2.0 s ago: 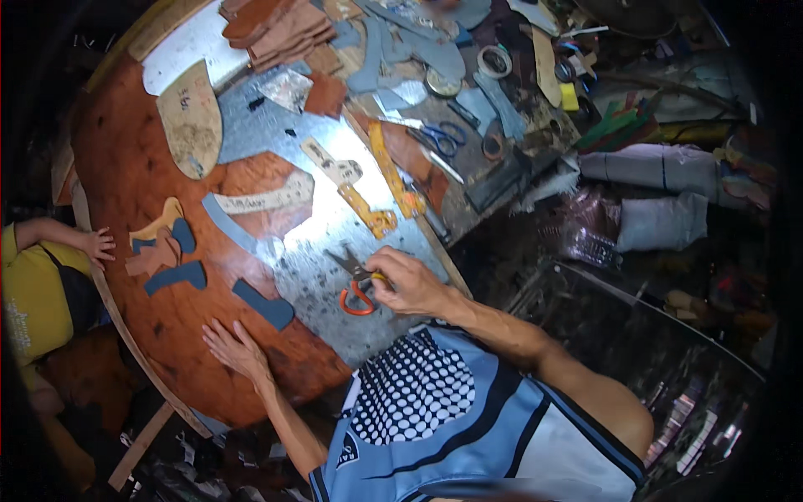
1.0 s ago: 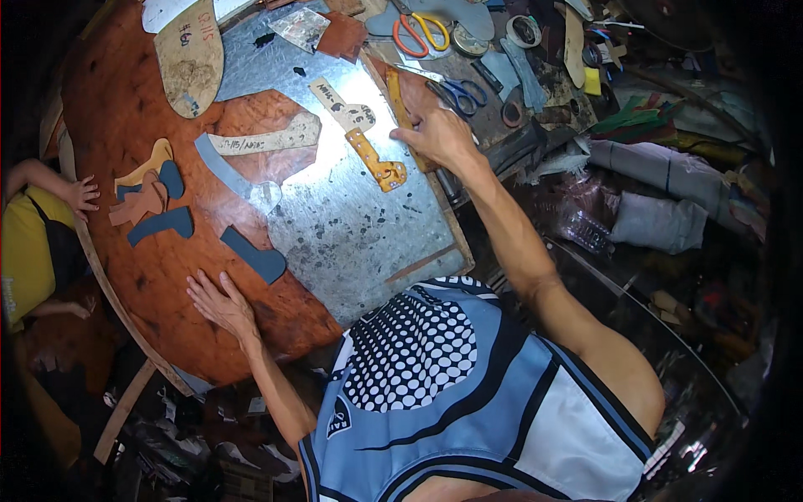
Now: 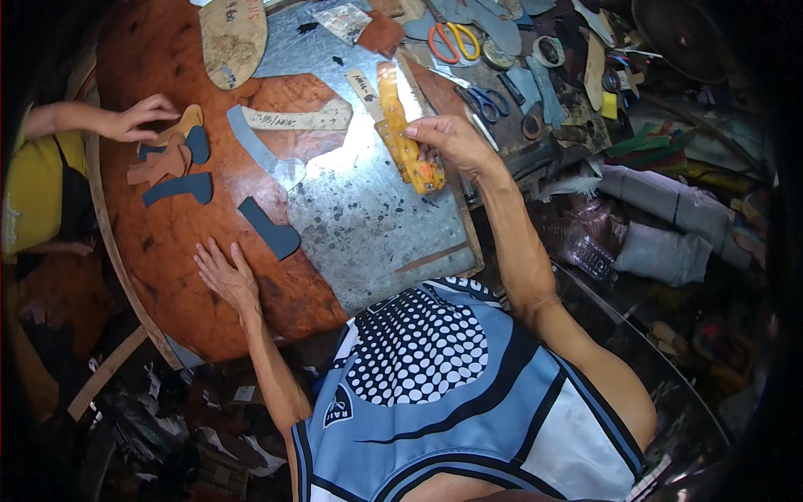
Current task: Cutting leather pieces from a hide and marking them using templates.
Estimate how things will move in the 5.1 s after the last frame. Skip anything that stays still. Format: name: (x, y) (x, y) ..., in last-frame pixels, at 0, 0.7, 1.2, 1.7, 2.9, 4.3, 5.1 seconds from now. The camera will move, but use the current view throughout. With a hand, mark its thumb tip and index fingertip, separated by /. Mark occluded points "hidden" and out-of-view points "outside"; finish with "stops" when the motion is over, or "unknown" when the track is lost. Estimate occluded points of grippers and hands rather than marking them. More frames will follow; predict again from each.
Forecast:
long yellow template: (401, 132) (377, 147) (327, 189) (345, 143) (414, 82) (275, 182) (270, 177)
short yellow template: (390, 146) (394, 144) (336, 190) (313, 197) (305, 239) stops
light blue-grey leather piece: (260, 149) (260, 149) (260, 149) (260, 149) (260, 149) (269, 187) (264, 182)
left hand: (233, 246)/(207, 238) (234, 246)/(209, 238) (338, 216)/(337, 193) (337, 214)/(329, 197) (323, 199)/(305, 176) (311, 222)/(293, 205) (309, 219)/(294, 204)
right hand: (409, 130)/(405, 140) (413, 179)/(425, 165) (379, 213)/(378, 208) (394, 168)/(388, 159) (434, 133)/(431, 125) (330, 202)/(320, 182) (315, 200)/(313, 181)

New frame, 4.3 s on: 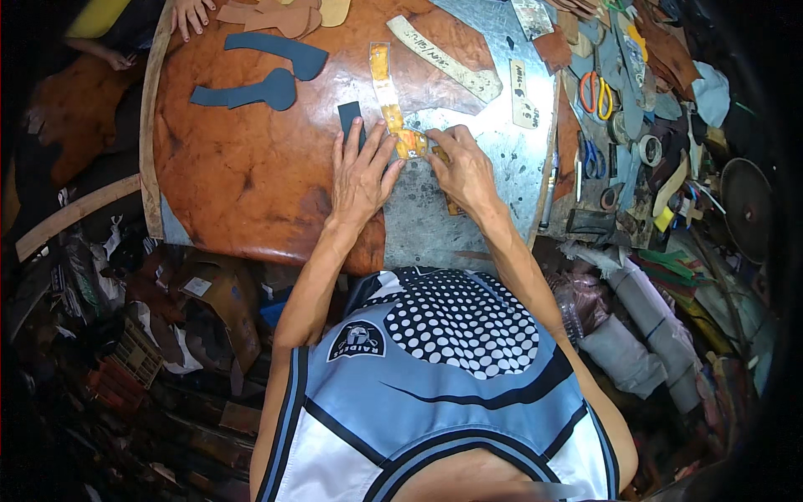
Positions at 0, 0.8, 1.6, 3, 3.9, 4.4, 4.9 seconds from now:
long yellow template: (390, 107) (389, 99) (388, 106) (385, 124) (379, 128) stops
left hand: (400, 163)/(393, 138) (398, 160)/(393, 137) (389, 126)/(390, 120) (339, 98)/(344, 96) (327, 102)/(332, 101) (331, 101)/(336, 102) (374, 122)/(371, 111)
right hand: (432, 157)/(433, 134) (419, 147)/(427, 129) (441, 144)/(440, 137) (462, 146)/(449, 157) (457, 147)/(443, 157) (456, 149)/(444, 160) (449, 144)/(439, 157)

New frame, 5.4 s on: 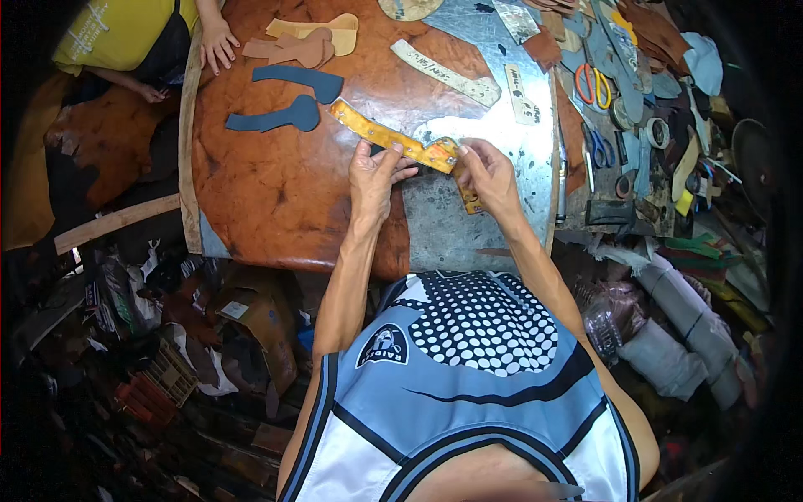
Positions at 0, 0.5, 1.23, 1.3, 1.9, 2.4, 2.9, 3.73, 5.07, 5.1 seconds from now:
left hand: (398, 143)/(388, 133) (394, 144)/(382, 135) (388, 145)/(376, 135) (386, 145)/(374, 135) (393, 143)/(380, 131) (348, 124)/(343, 116) stops
right hand: (464, 150)/(458, 152) (437, 178)/(423, 156) (464, 172)/(455, 149) (464, 174)/(455, 152) (450, 151)/(444, 157) stops

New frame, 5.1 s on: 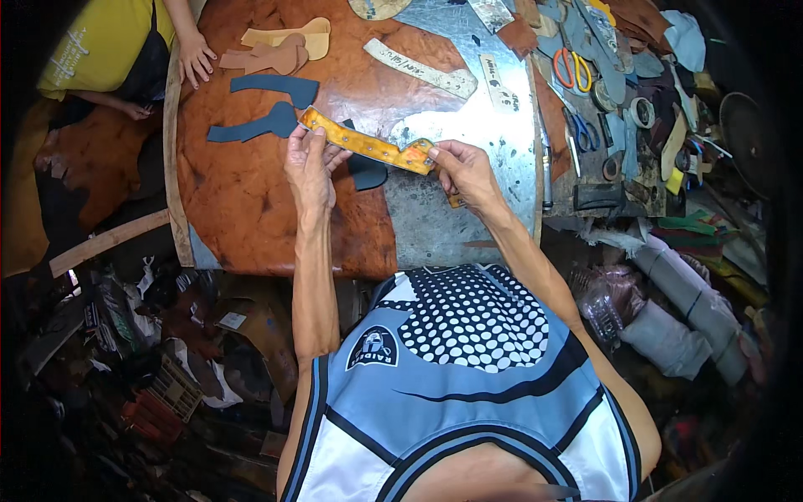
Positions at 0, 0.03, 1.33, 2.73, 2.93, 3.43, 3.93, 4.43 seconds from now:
long yellow template: (366, 146) (367, 145) (358, 137) (409, 152) (456, 140) stops
light blue-grey leather piece: hidden hidden hidden (366, 143) (340, 130) (362, 158) (374, 161) (369, 154)
left hand: (321, 129)/(315, 120) (323, 129)/(317, 120) (379, 149)/(346, 132) (372, 134)/(372, 146) (338, 101)/(343, 107) (353, 154)/(351, 147) (377, 168)/(371, 153) (376, 165)/(364, 146)
right hand: (431, 151)/(427, 157) (431, 151)/(427, 158) (431, 164)/(419, 142) (464, 129)/(460, 126) (519, 115)/(523, 107) (562, 176)/(564, 169) (558, 174)/(563, 166) (530, 165)/(528, 157)

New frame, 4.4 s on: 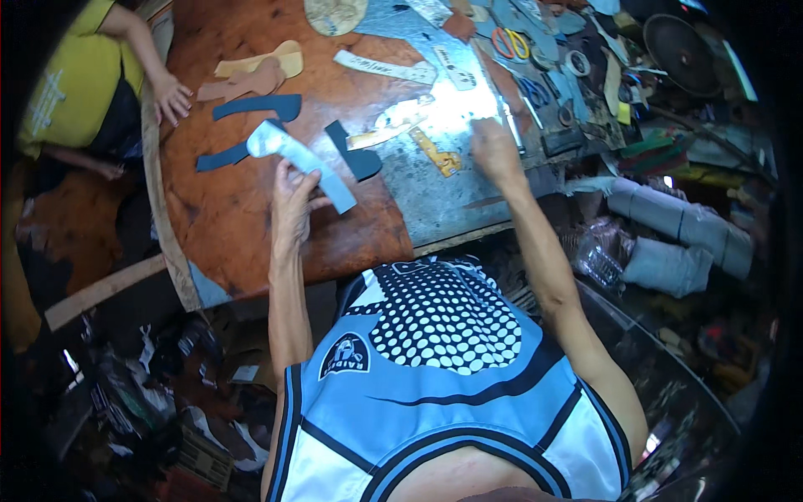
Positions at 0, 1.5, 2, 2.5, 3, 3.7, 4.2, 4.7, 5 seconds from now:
orange and yellow handled scissors: (507, 38) (455, 201) (378, 232) (374, 232) (382, 232) (394, 236) (402, 229) (405, 236) (408, 233)
light blue-grey leather piece: (307, 162) (326, 132) (335, 146) (332, 156) (346, 159) (363, 166) (376, 174) (387, 178) (387, 177)
left hand: (316, 172)/(302, 155) (331, 149)/(324, 122) (343, 179)/(333, 137) (341, 194)/(334, 148) (354, 199)/(346, 151) (371, 207)/(365, 159) (381, 216)/(377, 165) (388, 220)/(386, 168) (389, 223)/(388, 170)
right hand: (479, 132)/(476, 124) (461, 185)/(448, 167) (370, 226)/(372, 196) (369, 230)/(364, 189) (377, 227)/(377, 188) (385, 226)/(385, 197) (398, 220)/(398, 191) (388, 225)/(397, 201) (388, 228)/(401, 198)

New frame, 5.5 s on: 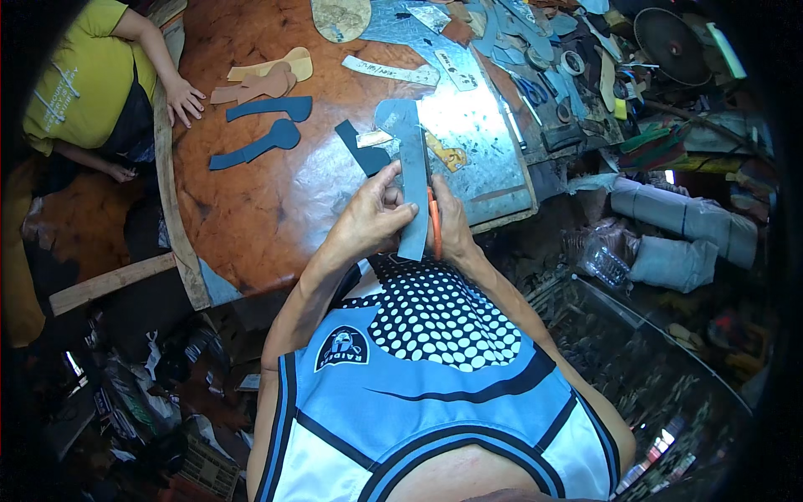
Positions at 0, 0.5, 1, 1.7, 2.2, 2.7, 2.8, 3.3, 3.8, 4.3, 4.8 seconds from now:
orange and yellow handled scissors: (432, 198) (436, 195) (439, 196) (442, 193) (449, 201) (451, 212) (453, 212) (469, 182) (460, 201) (497, 241) (524, 252)
light blue-grey leather piece: (412, 173) (418, 179) (422, 182) (425, 192) (432, 203) (433, 213) (435, 210) (424, 182) (409, 154) (405, 137) (383, 176)
left hand: (412, 209)/(404, 165) (417, 216)/(410, 172) (422, 220)/(412, 176) (425, 228)/(422, 182) (433, 233)/(430, 193) (441, 225)/(440, 198) (443, 223)/(442, 197) (416, 203)/(420, 184) (416, 153)/(410, 138) (426, 150)/(427, 142) (473, 158)/(468, 157)
right hand: (408, 210)/(417, 184) (408, 205)/(422, 176) (410, 202)/(424, 177) (413, 199)/(430, 175) (426, 203)/(437, 188) (434, 214)/(444, 205) (436, 213)/(445, 205) (453, 181)/(452, 175) (446, 210)/(444, 196) (479, 241)/(482, 228) (514, 242)/(515, 233)

